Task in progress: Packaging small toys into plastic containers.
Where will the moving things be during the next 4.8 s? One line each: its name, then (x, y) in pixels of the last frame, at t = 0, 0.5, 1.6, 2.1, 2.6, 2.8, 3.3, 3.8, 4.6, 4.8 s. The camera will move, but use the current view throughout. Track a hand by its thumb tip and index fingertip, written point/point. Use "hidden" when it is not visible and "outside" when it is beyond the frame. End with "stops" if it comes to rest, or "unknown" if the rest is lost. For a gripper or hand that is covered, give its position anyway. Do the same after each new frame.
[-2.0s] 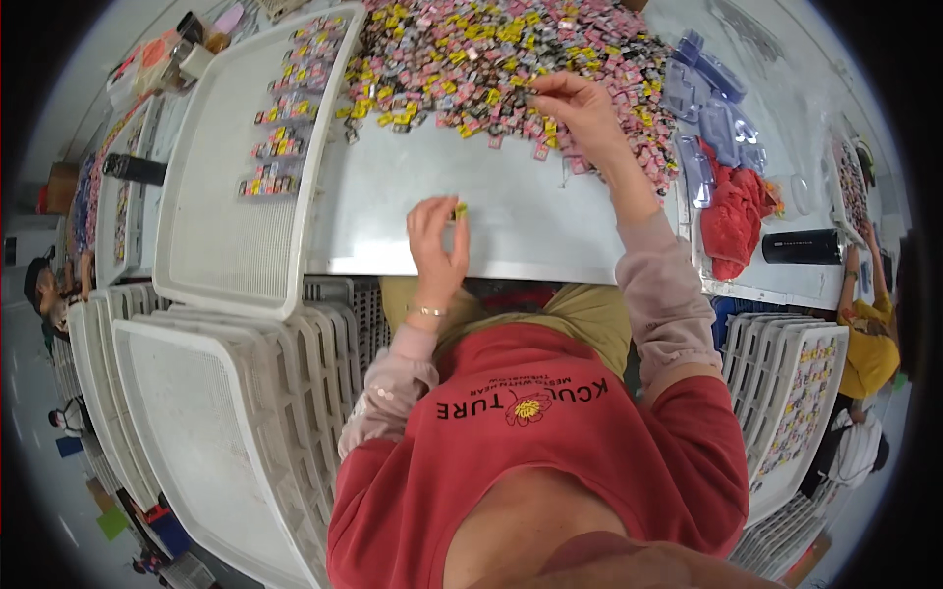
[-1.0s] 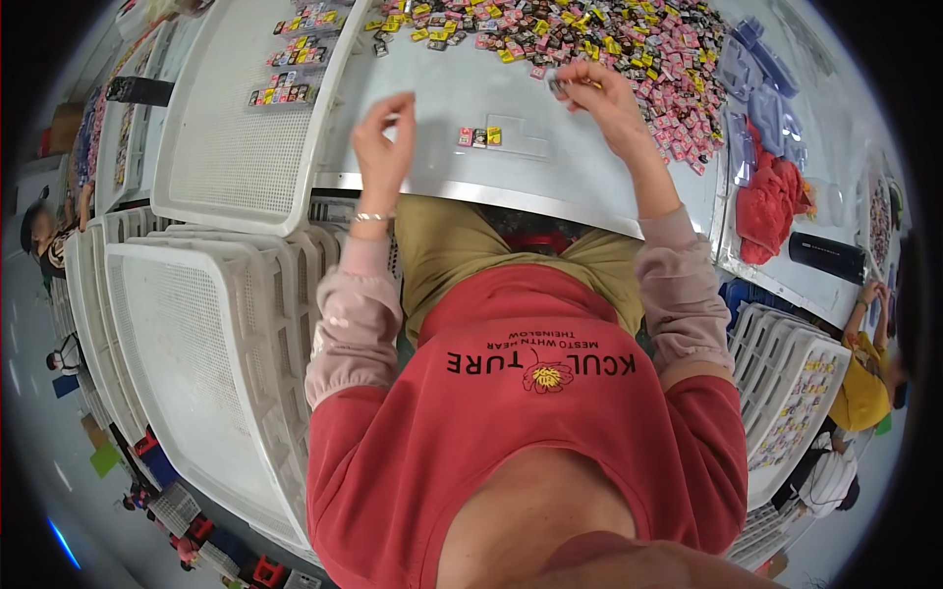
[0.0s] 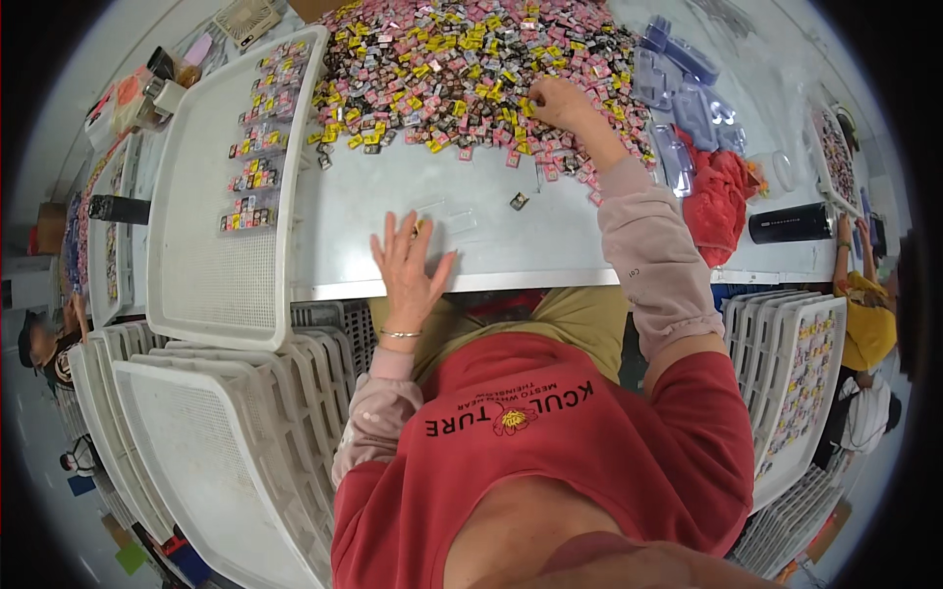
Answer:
small brown toy: hidden hidden hidden hidden hidden hidden hidden hidden (478, 134) (459, 182)
left hand: (444, 253)/(430, 225) (441, 249)/(413, 218) (445, 244)/(416, 215) (406, 244)/(387, 215) (432, 244)/(422, 218) (433, 243)/(426, 220) (437, 241)/(427, 212) (414, 247)/(395, 219) (403, 244)/(388, 224) (372, 242)/(367, 226)
right hand: (538, 104)/(535, 97) (481, 28)/(490, 11) (477, 63)/(472, 60) (435, 94)/(424, 80) (446, 229)/(440, 217) (452, 225)/(440, 218) (564, 177)/(557, 166) (531, 116)/(526, 104) (486, 130)/(475, 121) (468, 173)/(458, 167)

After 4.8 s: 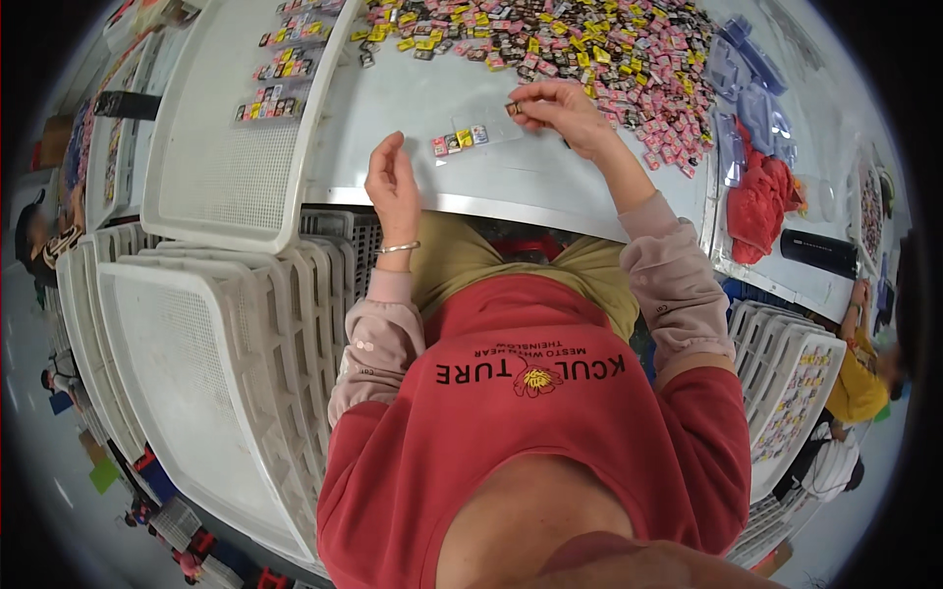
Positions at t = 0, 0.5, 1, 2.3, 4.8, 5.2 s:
small brown toy: (513, 107) (480, 131) (491, 134) stops
small pink toy: hidden hidden hidden (530, 113) (504, 132) (504, 132)
small yellow toy: hidden hidden hidden hidden (551, 90) (516, 132)
left hand: (405, 152)/(401, 135) (483, 157)/(475, 125) (475, 155)/(462, 122) (460, 151)/(467, 135) (447, 157)/(455, 140) (493, 158)/(502, 132)
right hand: (523, 102)/(512, 93) (490, 129)/(488, 122) (556, 125)/(550, 114) (536, 125)/(531, 104) (555, 101)/(549, 88) (516, 119)/(512, 111)

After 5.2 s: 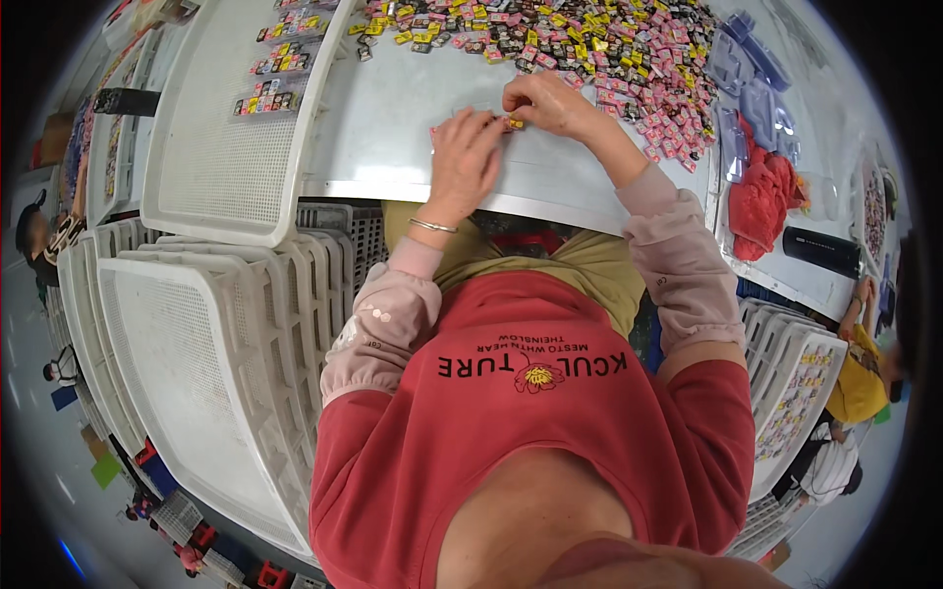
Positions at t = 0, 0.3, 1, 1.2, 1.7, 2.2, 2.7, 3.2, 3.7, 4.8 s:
small black toy: (571, 126) (571, 126) (571, 126) (571, 127) (538, 110) (479, 115) (467, 116) (458, 111) stops
left hand: (490, 150)/(500, 123) (495, 155)/(502, 129) (510, 148)/(519, 122) (512, 153)/(519, 127) (444, 135)/(443, 117) (465, 104)/(471, 97) (458, 95)/(459, 91) (460, 152)/(460, 129) (460, 154)/(459, 128) (449, 143)/(430, 110)
right hand: (515, 110)/(510, 102) (513, 117)/(507, 113) (616, 106)/(611, 93) (573, 134)/(576, 115) (536, 123)/(536, 87) (491, 123)/(482, 103) (480, 121)/(469, 104) (465, 107)/(465, 100) (484, 91)/(477, 86) (577, 57)/(579, 46)

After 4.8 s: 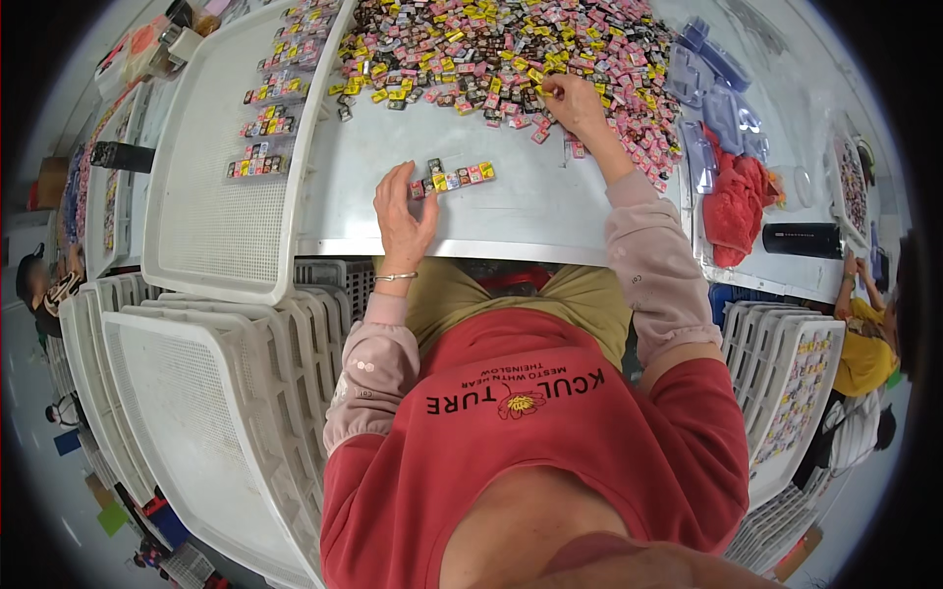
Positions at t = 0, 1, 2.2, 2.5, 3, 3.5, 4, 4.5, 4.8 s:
small lavender toy: hidden hidden hidden hidden (550, 97) (450, 160) stops
left hand: (432, 194)/(412, 164) (408, 188)/(395, 170) (397, 185)/(395, 170) (380, 182)/(385, 166) (421, 196)/(407, 174) (426, 205)/(424, 186) (450, 204)/(439, 170) (472, 207)/(456, 167) (470, 208)/(455, 167)
right hand: (546, 96)/(548, 85) (734, 159)/(735, 148) (632, 71)/(630, 63) (593, 69)/(599, 55) (547, 103)/(551, 82) (460, 164)/(448, 149) (470, 153)/(454, 149) (478, 161)/(461, 150) (542, 141)/(540, 126)

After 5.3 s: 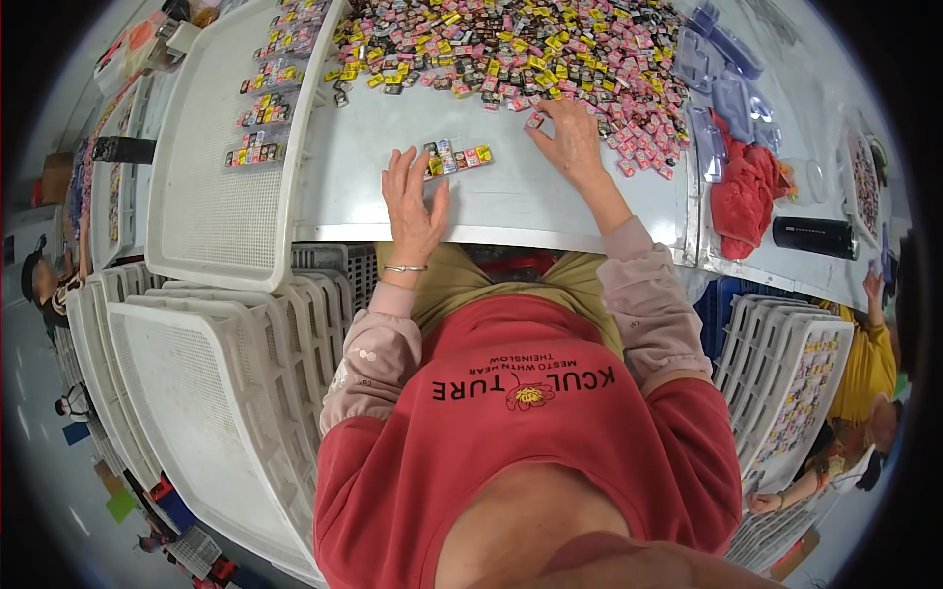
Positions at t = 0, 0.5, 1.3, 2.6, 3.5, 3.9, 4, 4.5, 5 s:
clear plastic blister tray: (448, 159) (448, 159) (462, 160) (290, 100) hidden hidden hidden hidden (333, 98)
small yellow toy: (483, 153) (484, 154) (485, 155) (332, 80) hidden hidden hidden hidden (377, 97)
small pink toy: (535, 119) (460, 142) hidden hidden hidden hidden hidden hidden hidden
left hand: (441, 184)/(426, 155) (462, 187)/(451, 151) (474, 186)/(461, 143) (256, 114)/(260, 112) (210, 129)/(208, 124) (234, 130)/(228, 121) (234, 125)/(231, 120) (225, 122)/(228, 124) (288, 113)/(295, 111)
right hand: (536, 127)/(539, 106) (468, 142)/(460, 131) (510, 176)/(484, 156) (471, 142)/(472, 92) (512, 170)/(510, 149) (518, 169)/(511, 156) (517, 169)/(511, 158) (515, 166)/(510, 157) (523, 152)/(519, 142)

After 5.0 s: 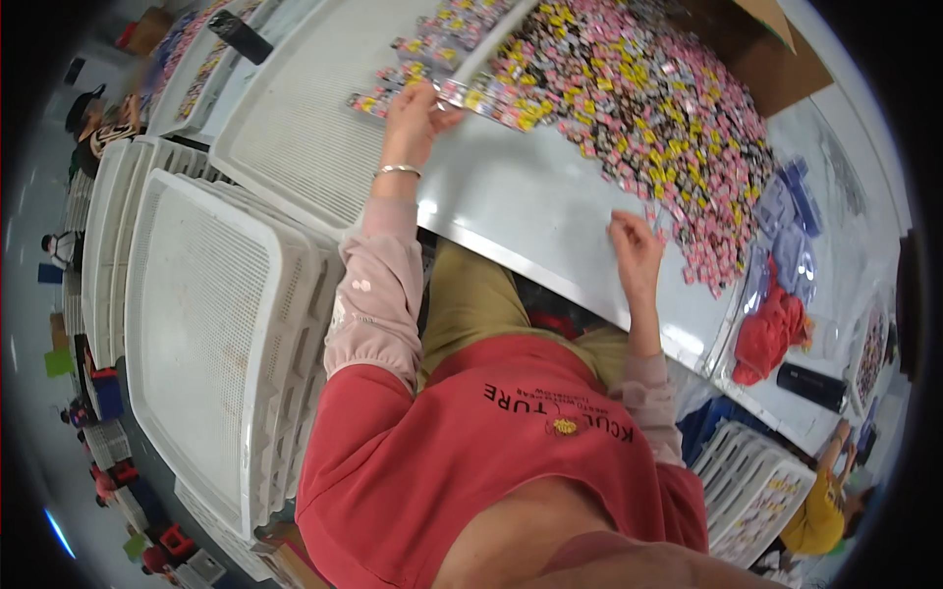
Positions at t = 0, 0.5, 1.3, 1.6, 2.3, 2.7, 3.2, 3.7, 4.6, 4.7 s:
clear plastic blister tray: (486, 100) (539, 194) (540, 198) (571, 213) (571, 213) (571, 213) (571, 213) (571, 213) (562, 212) (561, 212)
small yellow toy: (523, 121) hidden hidden (592, 230) stops
left hand: (432, 89)/(438, 91) (525, 175)/(529, 180) (528, 183)/(531, 188) (527, 173)/(520, 172) (566, 181)/(575, 172) (498, 177)/(504, 173) (475, 180)/(486, 170) (574, 199)/(580, 200) (533, 216)/(522, 187) (533, 217)/(523, 187)
right hand: (614, 226)/(614, 216) (554, 199)/(552, 196) (559, 197)/(556, 190) (576, 181)/(573, 172) (584, 216)/(583, 192) (671, 204)/(670, 192) (645, 189)/(646, 173) (594, 204)/(590, 180) (602, 186)/(601, 179) (599, 186)/(598, 180)

